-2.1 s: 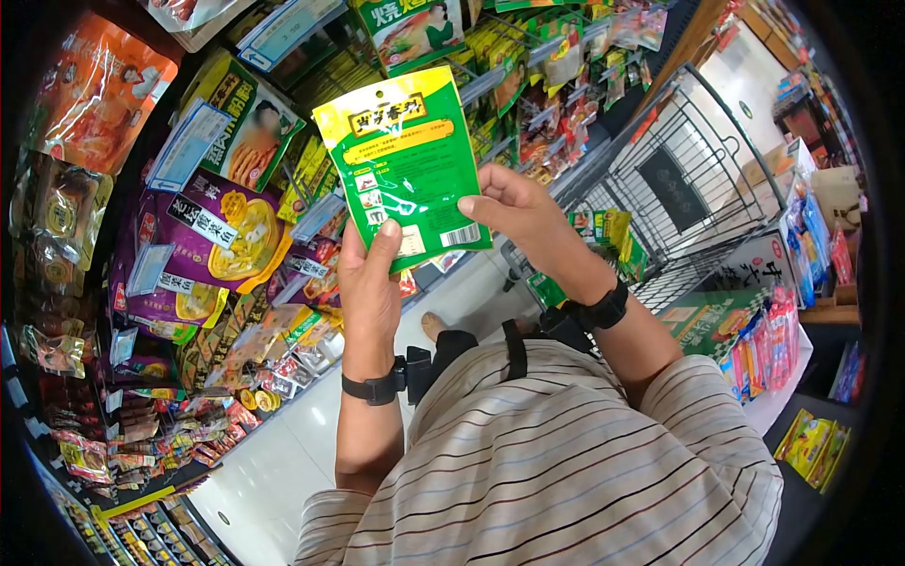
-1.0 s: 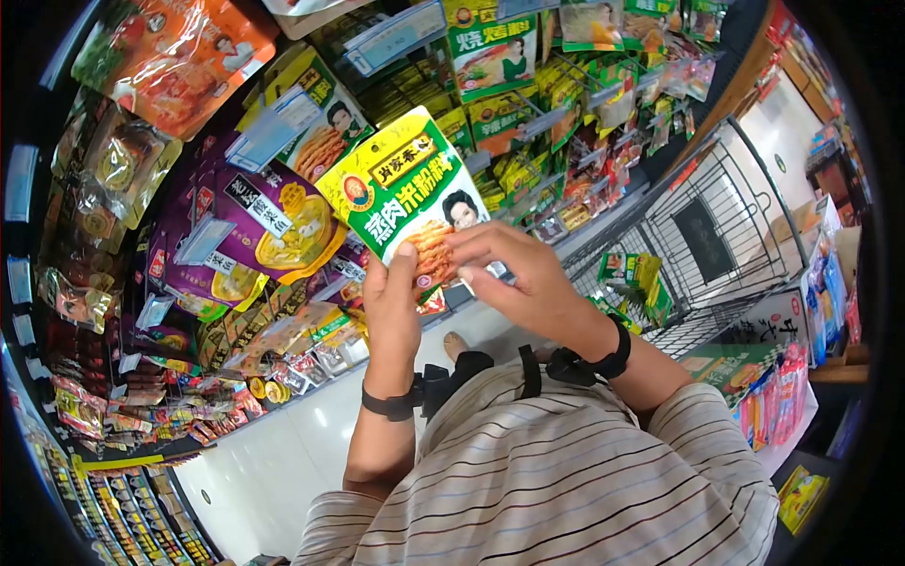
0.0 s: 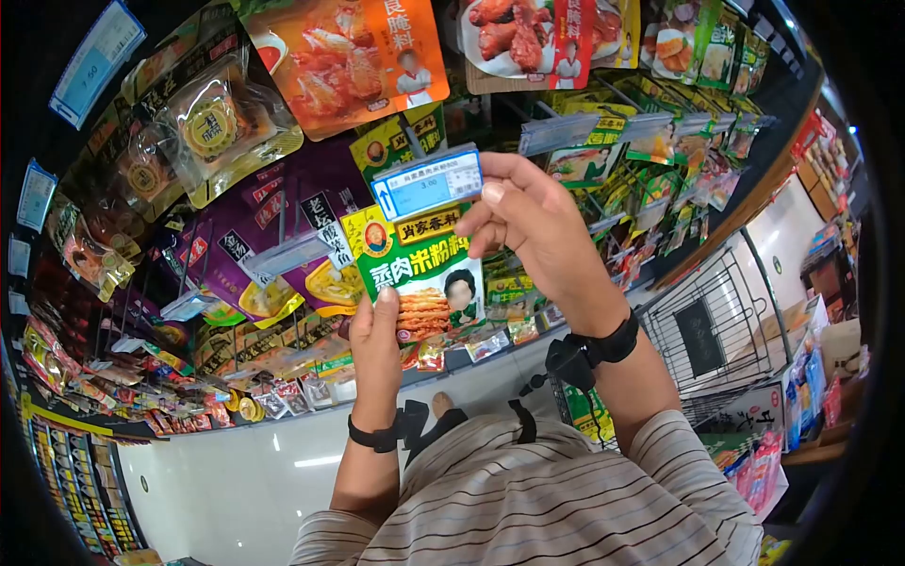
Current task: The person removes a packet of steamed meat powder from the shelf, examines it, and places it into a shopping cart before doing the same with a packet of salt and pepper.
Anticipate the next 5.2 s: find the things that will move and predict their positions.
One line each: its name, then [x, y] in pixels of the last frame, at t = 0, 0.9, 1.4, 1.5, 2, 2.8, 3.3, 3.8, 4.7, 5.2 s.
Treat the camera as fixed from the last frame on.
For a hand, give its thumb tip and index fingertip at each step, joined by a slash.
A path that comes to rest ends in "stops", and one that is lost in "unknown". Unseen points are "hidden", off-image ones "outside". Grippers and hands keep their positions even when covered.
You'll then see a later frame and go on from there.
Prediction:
steamed meat powder packet: [419, 275] [426, 225] [424, 223] [424, 223] [425, 221] [402, 177] [407, 164] stops
left hand: [386, 290]/[400, 280] [391, 236]/[407, 227] [390, 238]/[408, 230] [389, 236]/[408, 229] [392, 240]/[408, 230] [377, 184]/[398, 186] [392, 220]/[377, 202] [538, 312]/[538, 309] [578, 344]/[576, 347] [573, 348]/[571, 351]
right hand: [491, 182]/[470, 169] [479, 176]/[462, 184] [470, 178]/[443, 174] [468, 179]/[443, 174] [465, 190]/[441, 182] [448, 186]/[423, 184] [510, 258]/[487, 260] [629, 343]/[621, 346] [634, 364]/[636, 365] [639, 352]/[642, 351]

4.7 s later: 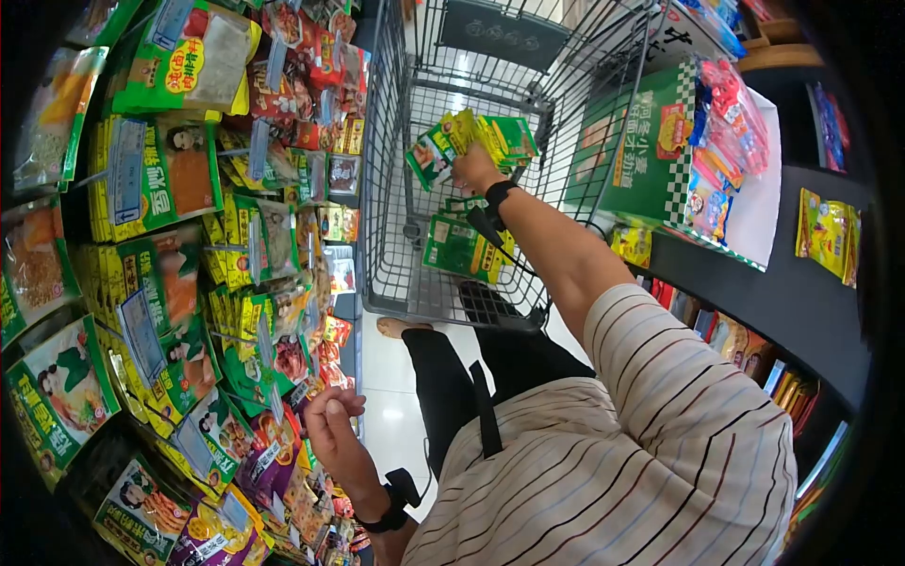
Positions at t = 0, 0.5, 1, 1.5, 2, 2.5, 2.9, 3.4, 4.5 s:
green pepper salt packet: hidden hidden [454, 131] [432, 170] [415, 302] [277, 457] [258, 551] outside outside
left hand: [330, 404]/[336, 391] [337, 389]/[344, 381] [350, 383]/[356, 375] [355, 389]/[362, 380] [395, 383]/[338, 343] [301, 481]/[283, 454] [255, 556]/[228, 525] outside/[213, 549] outside
right hand: [455, 161]/[459, 154] [445, 139]/[448, 131] [439, 129]/[438, 121] [431, 155]/[440, 159] [427, 256]/[422, 261] [312, 530]/[313, 501] outside/[275, 546] outside/[231, 558] outside

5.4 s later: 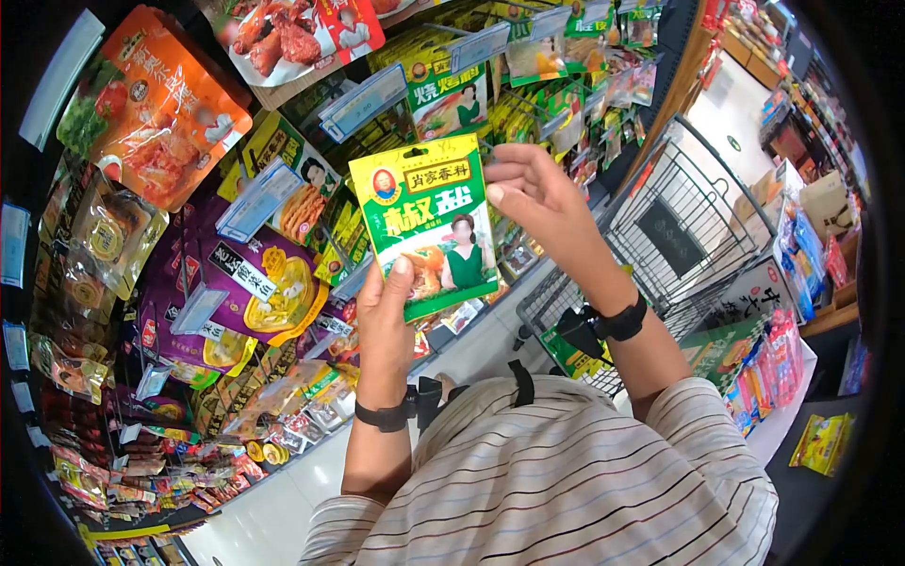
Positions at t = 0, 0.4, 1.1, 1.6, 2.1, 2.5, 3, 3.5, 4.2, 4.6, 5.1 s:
green pepper salt packet: [426, 226] [412, 227] [374, 184] [372, 162] [375, 158] [366, 160] [352, 147] [357, 127] stops
left hand: [401, 260]/[416, 238] [390, 245]/[396, 225] [346, 191]/[356, 175] [345, 172]/[353, 161] [348, 167]/[355, 156] [341, 165]/[346, 159] [334, 153]/[329, 155] [437, 250]/[432, 237] [532, 313]/[527, 310] [533, 321]/[529, 320] [524, 325]/[518, 328]
right hand: [496, 188]/[494, 160] [443, 179]/[435, 174] [406, 123]/[403, 128] [399, 102]/[396, 104] [395, 94]/[388, 88] [392, 102]/[385, 105] [506, 168]/[496, 163] [686, 242]/[677, 242] [644, 286]/[639, 291] [631, 274]/[634, 268] [625, 267]/[625, 263]

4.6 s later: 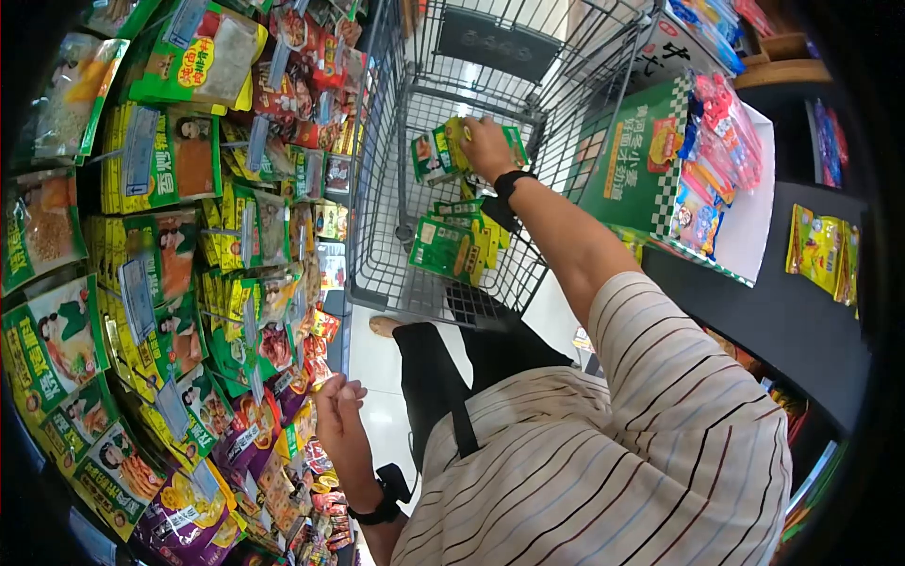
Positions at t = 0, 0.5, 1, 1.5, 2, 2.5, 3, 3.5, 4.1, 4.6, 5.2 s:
green pepper salt packet: hidden hidden [455, 140] [430, 154] [427, 238] [351, 378] [318, 461] [301, 447] [225, 498] [200, 481] [195, 501]
left hand: [345, 391]/[344, 378] [348, 375]/[349, 369] [350, 375]/[350, 368] [351, 378]/[351, 368] [356, 380]/[345, 362] [343, 407]/[324, 382] [275, 477]/[271, 445] [258, 495]/[241, 455] [306, 528]/[246, 473] [218, 511]/[203, 474] [214, 520]/[197, 487]
right hand: [462, 137]/[463, 124] [452, 122]/[450, 115] [449, 126]/[448, 115] [429, 142]/[429, 137] [423, 195]/[421, 185] [380, 359]/[356, 342] [393, 459]/[371, 424] [365, 457]/[321, 418] [316, 531]/[286, 509] [266, 500]/[239, 481] [220, 502]/[223, 492]

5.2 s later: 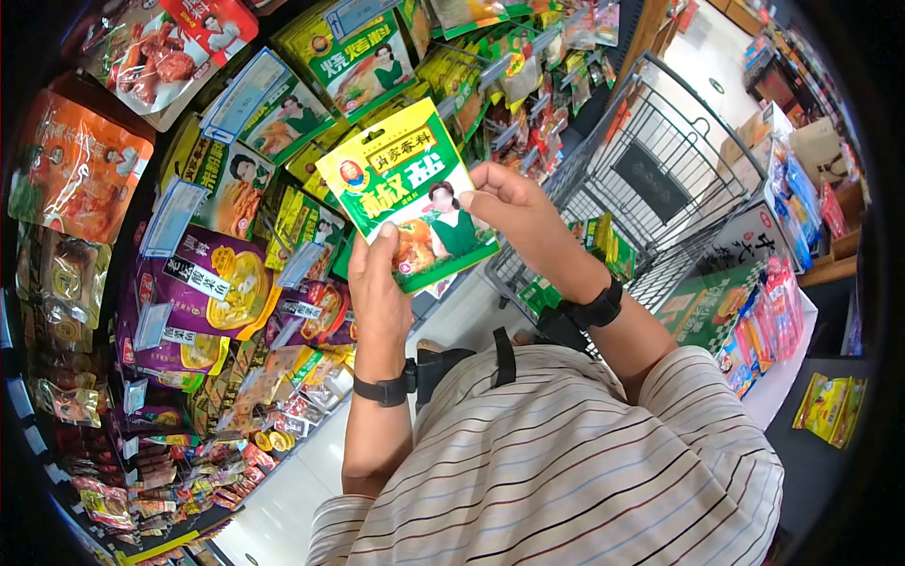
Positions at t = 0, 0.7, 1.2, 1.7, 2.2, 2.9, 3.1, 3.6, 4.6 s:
green pepper salt packet: [409, 195] [383, 199] [350, 211] [296, 216] [293, 207] [292, 180] [298, 179] [287, 161] [289, 151]
left hand: [388, 226]/[395, 205] [363, 239]/[367, 219] [342, 246]/[342, 222] [285, 250]/[285, 227] [275, 241]/[281, 219] [264, 217]/[272, 200] [268, 217]/[275, 201] [259, 198]/[271, 177] [270, 181]/[277, 166]
right hand: [464, 196]/[463, 200] [435, 195]/[434, 198] [393, 199]/[390, 203] [358, 138]/[349, 128] [285, 90]/[287, 74] [274, 76]/[277, 76] [262, 60]/[270, 48] [253, 43]/[245, 46] [256, 44]/[251, 48]

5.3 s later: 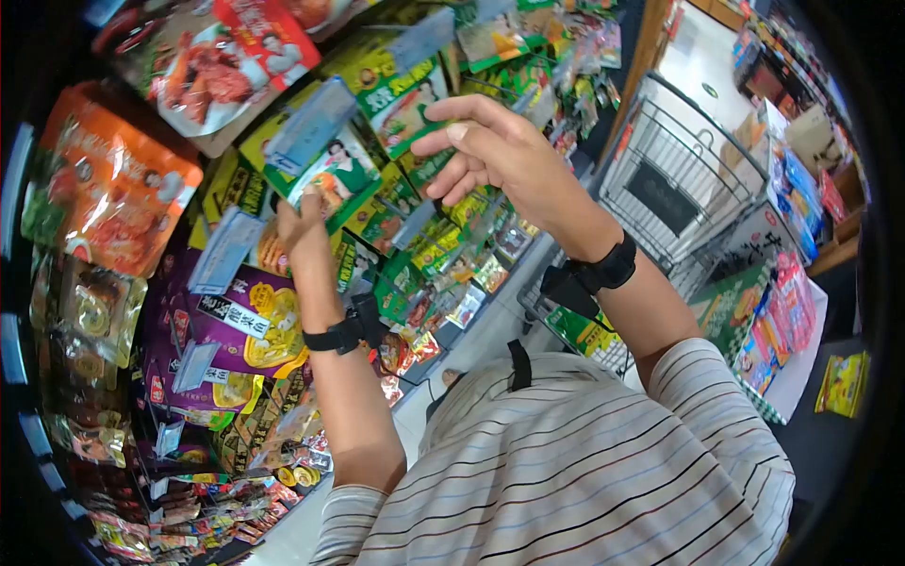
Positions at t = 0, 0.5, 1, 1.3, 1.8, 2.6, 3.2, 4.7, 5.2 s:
steamed meat powder packet: hidden [580, 321] [580, 321] [580, 321] [574, 325] [599, 297] [605, 263] [549, 225] [543, 211]
left hand: [309, 185]/[305, 187] [382, 270]/[381, 266] [499, 310]/[501, 323] [513, 318]/[515, 330] [528, 308]/[529, 318] [518, 308]/[518, 313] [564, 310]/[549, 260] [484, 274]/[477, 261] [520, 280]/[511, 265]
right hand: [460, 127]/[432, 117] [634, 211]/[623, 212] [616, 286]/[613, 287] [603, 316]/[605, 319] [597, 330]/[598, 333] [607, 281]/[603, 287] [624, 247]/[618, 244] [578, 250]/[560, 242] [572, 243]/[556, 237]

